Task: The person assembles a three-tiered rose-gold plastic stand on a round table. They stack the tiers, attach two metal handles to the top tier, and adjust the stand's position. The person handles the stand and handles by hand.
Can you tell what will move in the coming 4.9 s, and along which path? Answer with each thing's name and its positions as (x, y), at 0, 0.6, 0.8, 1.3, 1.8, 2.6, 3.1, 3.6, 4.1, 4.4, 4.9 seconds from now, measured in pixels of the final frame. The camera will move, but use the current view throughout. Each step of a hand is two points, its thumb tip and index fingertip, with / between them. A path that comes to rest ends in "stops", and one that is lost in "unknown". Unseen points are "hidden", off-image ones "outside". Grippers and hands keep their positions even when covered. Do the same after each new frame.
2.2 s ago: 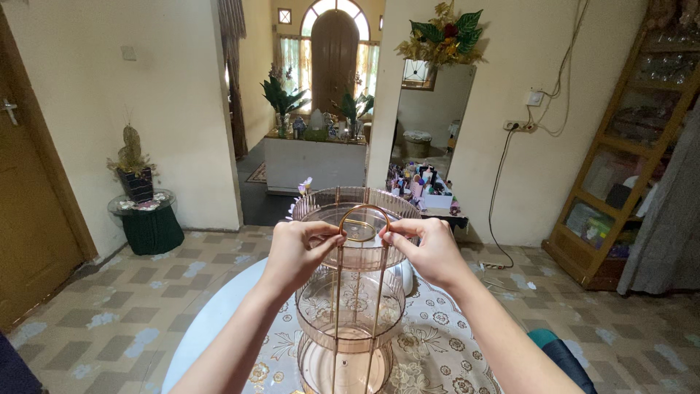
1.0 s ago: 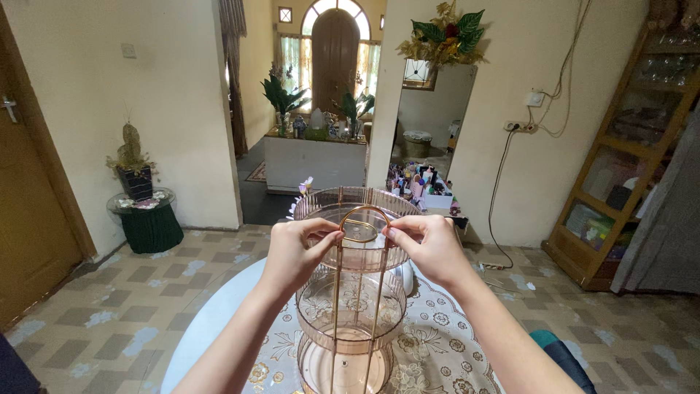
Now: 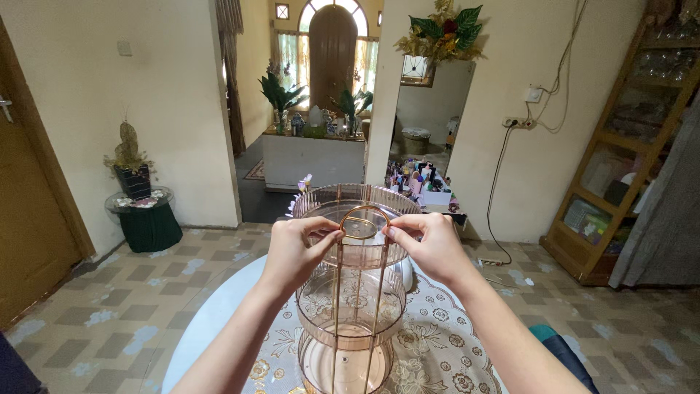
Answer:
gold U-shaped metal handle: (364, 214) (362, 219) (361, 223) (364, 221) (359, 219) (358, 218) (355, 219) (352, 218) (349, 218) (352, 218) (358, 221)
left hand: (340, 232)/(339, 226) (340, 240)/(340, 194) (346, 257)/(347, 203) (341, 277)/(346, 206) (341, 273)/(346, 207) (341, 271)/(348, 208) (339, 273)/(344, 205) (338, 270)/(346, 206) (341, 269)/(346, 208) (341, 270)/(346, 208) (339, 275)/(347, 208)
right hand: (390, 232)/(388, 225) (388, 234)/(387, 200) (379, 266)/(389, 206) (385, 278)/(397, 209) (382, 274)/(391, 212) (383, 271)/(392, 212) (383, 274)/(390, 211) (380, 273)/(386, 212) stops

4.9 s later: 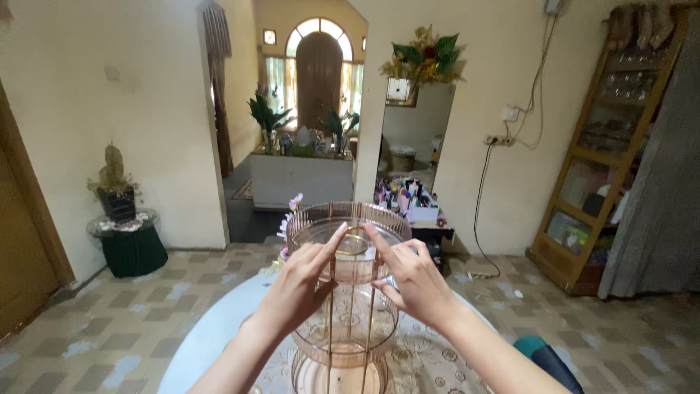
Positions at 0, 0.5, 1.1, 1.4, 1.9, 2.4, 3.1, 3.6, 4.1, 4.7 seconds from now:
left hand: (334, 288)/(341, 223) (336, 283)/(341, 223) (333, 287)/(342, 224) (327, 293)/(340, 227) (328, 296)/(314, 230) (318, 304)/(313, 248) (339, 308)/(335, 256) (367, 308)/(364, 256) (329, 306)/(320, 259) (343, 309)/(344, 253)
right hand: (375, 287)/(373, 226) (374, 284)/(372, 224) (375, 288)/(372, 226) (378, 289)/(371, 227) (383, 286)/(386, 232) (392, 298)/(390, 259) (401, 294)/(402, 258) (407, 282)/(404, 254) (390, 287)/(385, 255) (377, 307)/(382, 253)

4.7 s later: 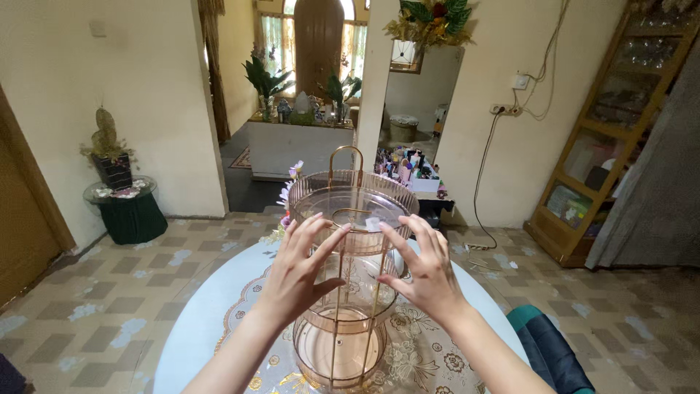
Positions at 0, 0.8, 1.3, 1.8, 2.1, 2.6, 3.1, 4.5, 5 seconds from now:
gold U-shaped metal handle: (347, 159) (347, 159) (347, 159) (347, 159) (347, 159) (367, 207) (385, 205) (416, 181) (425, 182)
left hand: (343, 282)/(345, 225) (343, 286)/(345, 228) (359, 270)/(351, 228) (320, 256)/(307, 216) (322, 253)/(318, 218) (343, 225)/(344, 224) (351, 220)/(352, 218) (314, 255)/(314, 221) (331, 265)/(335, 230)
right hand: (378, 280)/(385, 226) (385, 275)/(390, 226) (381, 266)/(389, 219) (373, 263)/(369, 223) (379, 256)/(382, 226) (388, 214)/(379, 212) (380, 204)/(383, 196) (424, 177)/(412, 180) (436, 178)/(438, 167)

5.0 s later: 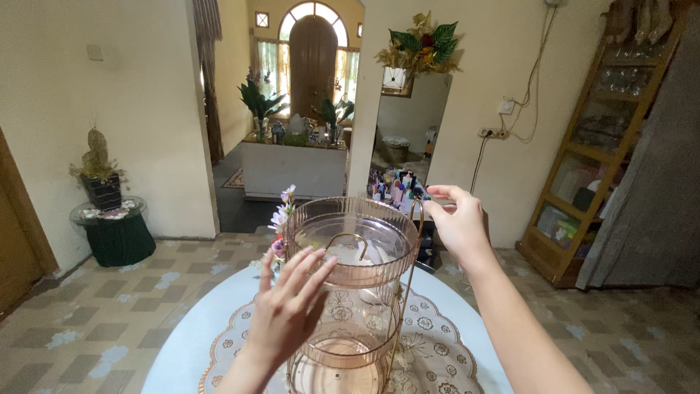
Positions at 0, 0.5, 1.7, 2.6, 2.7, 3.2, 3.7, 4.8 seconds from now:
gold U-shaped metal handle: (418, 210) hidden (324, 189) stops
left hand: (325, 292)/(329, 257) (281, 284)/(292, 241) (325, 297)/(328, 262) (323, 289)/(318, 247) (320, 288)/(315, 246) (316, 286)/(316, 249) (310, 272)/(307, 250) (321, 285)/(317, 248)
right hand: (429, 204)/(431, 193) (437, 241)/(428, 215) (389, 241)/(387, 225) (427, 250)/(433, 233) (425, 252)/(430, 234) (423, 254)/(427, 235) (427, 249)/(432, 233) (341, 263)/(341, 226)

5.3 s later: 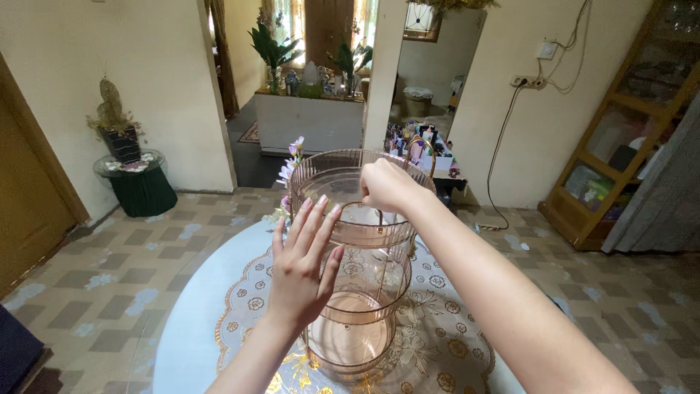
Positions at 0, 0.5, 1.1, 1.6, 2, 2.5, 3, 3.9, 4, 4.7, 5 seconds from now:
three-tiered rose-gold stand: (352, 263) (351, 261) (352, 257) (352, 257) (352, 257) (352, 257) (353, 251) (364, 278) (365, 278) (362, 276) (355, 270)
gold U-shaped metal handle: (361, 211) (372, 160) (424, 169) (341, 212) (349, 268) (375, 261) (419, 229) (474, 222) (465, 222) (430, 200) (406, 193)
left hand: (340, 246)/(335, 208) (354, 236)/(344, 196) (392, 181)/(392, 175) (312, 241)/(321, 228) (323, 290)/(331, 278) (341, 295)/(339, 273) (349, 261)/(332, 222) (394, 267)/(381, 220) (390, 268)/(377, 221) (327, 241)/(342, 215) (322, 230)/(335, 209)
right hand: (372, 199)/(368, 195) (394, 158)/(397, 156) (453, 172)/(462, 163) (416, 245)/(444, 205) (386, 278)/(380, 258) (401, 272)/(404, 264) (437, 241)/(445, 235) (479, 234)/(478, 228) (474, 235)/(472, 229) (450, 210)/(448, 208) (427, 203)/(424, 199)

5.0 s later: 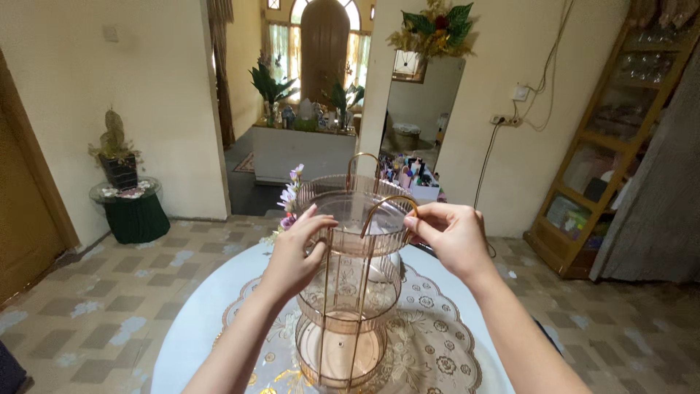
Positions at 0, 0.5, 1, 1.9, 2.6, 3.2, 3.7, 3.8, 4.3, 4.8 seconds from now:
three-tiered rose-gold stand: (349, 280) (349, 283) (352, 292) (353, 295) (346, 288) stops
gold U-shaped metal handle: (390, 208) (373, 201) (375, 203) (349, 221) (370, 200) (371, 206) stops
left hand: (320, 244)/(332, 225) (344, 223)/(344, 210) (347, 224)/(352, 221) (331, 218)/(330, 209) (348, 219)/(347, 212) (351, 224)/(348, 219) stops
right hand: (409, 219)/(407, 216) (387, 213)/(387, 216) (391, 215)/(391, 217) (374, 230)/(375, 223) (398, 220)/(390, 208) (397, 224)/(390, 216) (396, 226)/(389, 219) stops

